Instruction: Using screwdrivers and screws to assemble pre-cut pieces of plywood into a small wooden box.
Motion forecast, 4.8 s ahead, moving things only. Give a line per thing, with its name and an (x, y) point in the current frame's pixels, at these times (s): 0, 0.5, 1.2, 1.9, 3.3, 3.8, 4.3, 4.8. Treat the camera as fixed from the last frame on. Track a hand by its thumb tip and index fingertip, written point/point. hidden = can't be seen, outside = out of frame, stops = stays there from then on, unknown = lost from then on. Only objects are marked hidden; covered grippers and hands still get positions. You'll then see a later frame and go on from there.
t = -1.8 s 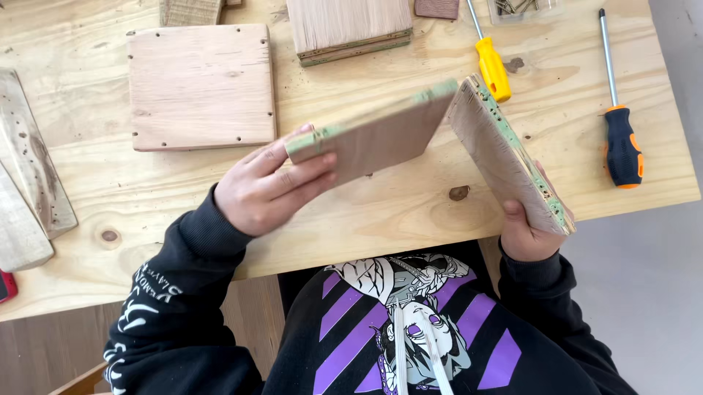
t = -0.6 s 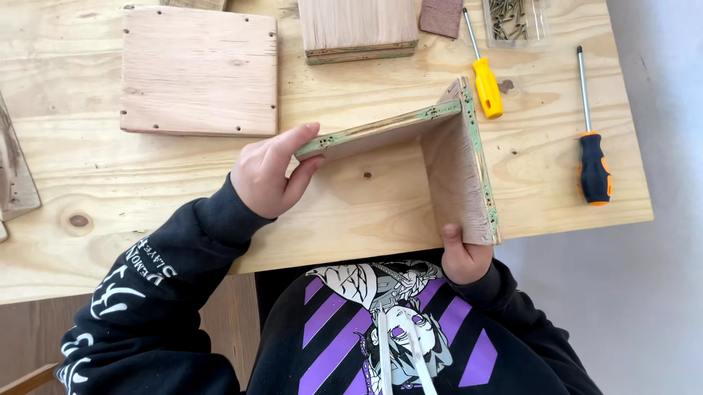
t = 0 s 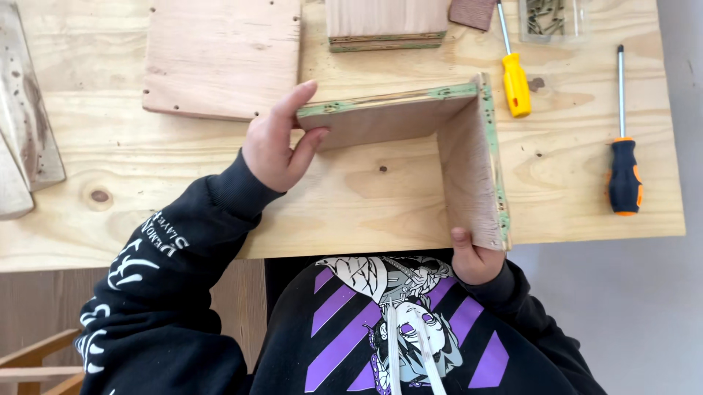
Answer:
plywood panel with green edge: (384, 115) (391, 103) (412, 105) (325, 86) (439, 104) (426, 110) (440, 107) (448, 107)
plywood panel with green edge: (475, 167) (470, 159) (474, 158) (459, 162) (468, 156) stops
left hand: (334, 130)/(319, 76) (344, 115)/(328, 66) (427, 83)/(448, 66) (419, 74)/(474, 41) (438, 78)/(496, 53) (428, 75)/(491, 58) (439, 82)/(502, 62) (440, 82)/(502, 52)
right hand: (456, 228)/(475, 197) (439, 224)/(487, 178) (453, 222)/(480, 180) (444, 222)/(466, 186) (579, 8)/outside (544, 17)/(542, 17) (516, 58)/(527, 44) (500, 67)/(502, 68)

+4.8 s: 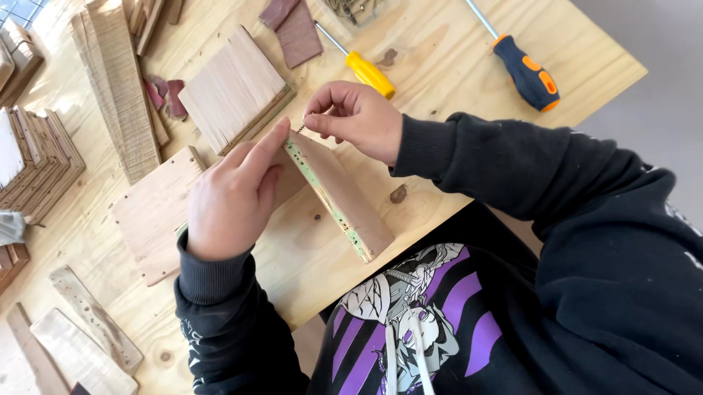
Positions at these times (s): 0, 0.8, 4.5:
yellow screwdriver: (358, 65) (358, 65) (371, 60)
small metal screw: (301, 128) (296, 134) (275, 143)
right hand: (305, 121)/(309, 118) (296, 126)/(307, 123) (412, 12)/(374, 35)

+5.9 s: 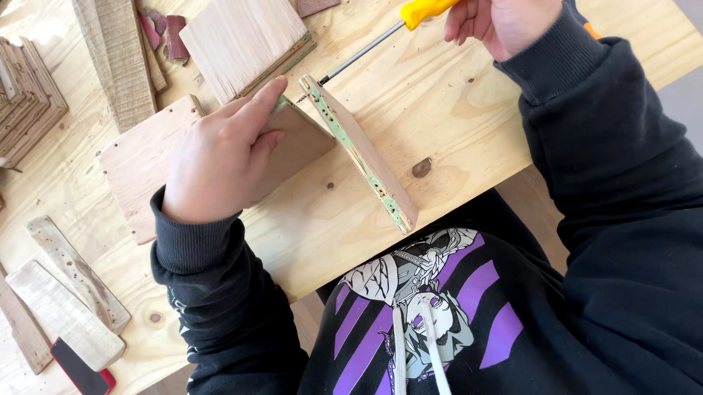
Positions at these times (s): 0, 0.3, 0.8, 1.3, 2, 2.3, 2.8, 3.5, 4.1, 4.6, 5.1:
plywood panel with green edge: (288, 151) (290, 151) (305, 142) (301, 146) (304, 147) (309, 145) (288, 156) (297, 146) (296, 152) (297, 150) (301, 145)
yellow screwdriver: (411, 15) (412, 15) (419, 15) outside (367, 68) (368, 66) (512, 213) (513, 303) (446, 130) (456, 46) (399, 161)
left hand: (268, 134)/(280, 82) (267, 134)/(278, 76) (273, 135)/(308, 72) (274, 134)/(306, 72) (303, 124)/(319, 84) (304, 126)/(325, 80) (274, 134)/(311, 88) (271, 130)/(306, 72) (270, 133)/(306, 78) (277, 139)/(306, 81) (282, 129)/(296, 77)
right hand: outside outside outside outside/(478, 3) (342, 86)/(328, 77) (350, 77)/(342, 67) (586, 208)/(538, 140) outside/(694, 358) (542, 349)/(464, 282) (432, 33)/(401, 4) (374, 202)/(350, 165)

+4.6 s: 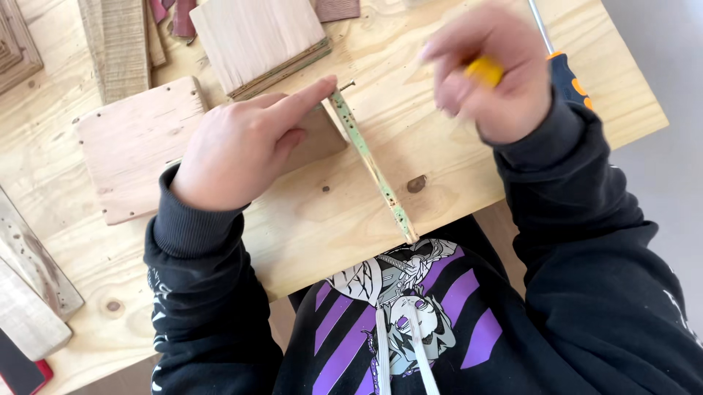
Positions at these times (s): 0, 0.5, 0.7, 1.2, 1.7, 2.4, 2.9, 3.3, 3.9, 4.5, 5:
plywood panel with green edge: (310, 145) (313, 140) (317, 138) (316, 138) (320, 139) (321, 136) (321, 137) (322, 136) (324, 138) (321, 140) (312, 144)
yellow screwdriver: (483, 72) (409, 170) (407, 174) (464, 90) (467, 46) (446, 49) (445, 50) (446, 46) (452, 41) (459, 36) (463, 40)
right hand: (464, 57)/(442, 26) (382, 205)/(361, 166) (382, 209)/(363, 171) (431, 139)/(407, 96) (517, 14)/(509, 39) (508, 36)/(473, 32) (495, 21)/(467, 27) (499, 17)/(466, 24) unknown

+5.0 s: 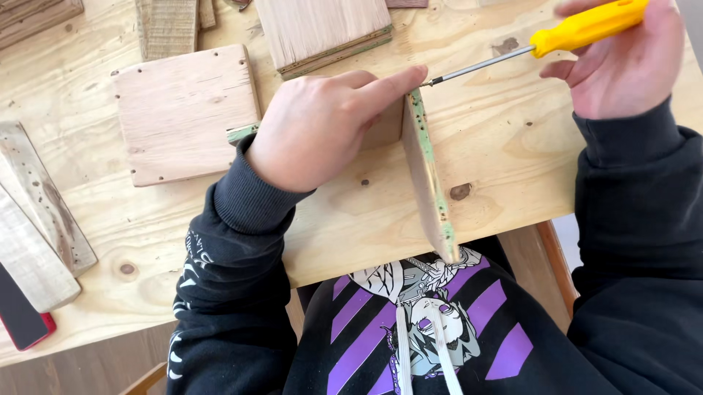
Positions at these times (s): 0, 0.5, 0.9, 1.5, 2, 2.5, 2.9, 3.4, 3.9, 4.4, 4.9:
yellow screwdriver: (544, 43) (545, 51) (540, 49) (535, 52) (534, 49) (538, 52) (534, 53) (542, 58) (554, 54) (544, 62) (535, 67)
left hand: (351, 106)/(419, 68) (351, 108)/(415, 72) (378, 108)/(413, 76) (371, 114)/(410, 75) (374, 111)/(414, 74) (376, 113)/(411, 74) (377, 113)/(412, 74) (376, 113)/(413, 72) (379, 115)/(408, 62) (367, 111)/(407, 72) (369, 108)/(411, 70)
right hand: outside/(599, 3) (647, 1)/(614, 1) (635, 5)/outside (614, 16)/(597, 3) (621, 19)/(601, 2) (643, 3)/(598, 15) (591, 44)/(579, 38) (639, 8)/(591, 24) (629, 29)/(610, 16) (654, 10)/(602, 30) (627, 28)/(594, 36)

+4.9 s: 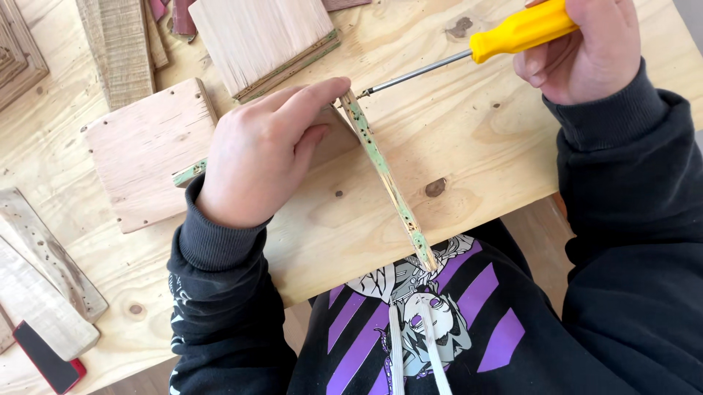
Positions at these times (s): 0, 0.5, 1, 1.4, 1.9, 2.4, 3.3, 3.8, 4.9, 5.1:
plywood panel with green edge: (327, 143) (299, 140) (277, 227) (302, 218) (271, 188) (293, 150) (297, 146) (300, 147) stops
yellow screwdriver: (483, 47) (485, 48) (490, 53) (486, 48) (478, 52) (471, 54) (472, 56) (480, 46) (483, 69) (563, 75)
left hand: (312, 128)/(342, 84) (291, 150)/(261, 151) (314, 244)/(328, 222) (312, 261)/(274, 161) (270, 208)/(247, 204) (291, 146)/(274, 139) (293, 138)/(277, 129) (294, 145)/(280, 130) (305, 133)/(338, 106) (293, 131)/(336, 100)
right hand: outside/(538, 5) outside/(530, 12) outside/(540, 14) outside outside/(530, 13) (551, 2)/(531, 13) (548, 2)/(534, 19) outside/(540, 7) (572, 6)/(540, 21) outside/(618, 0)

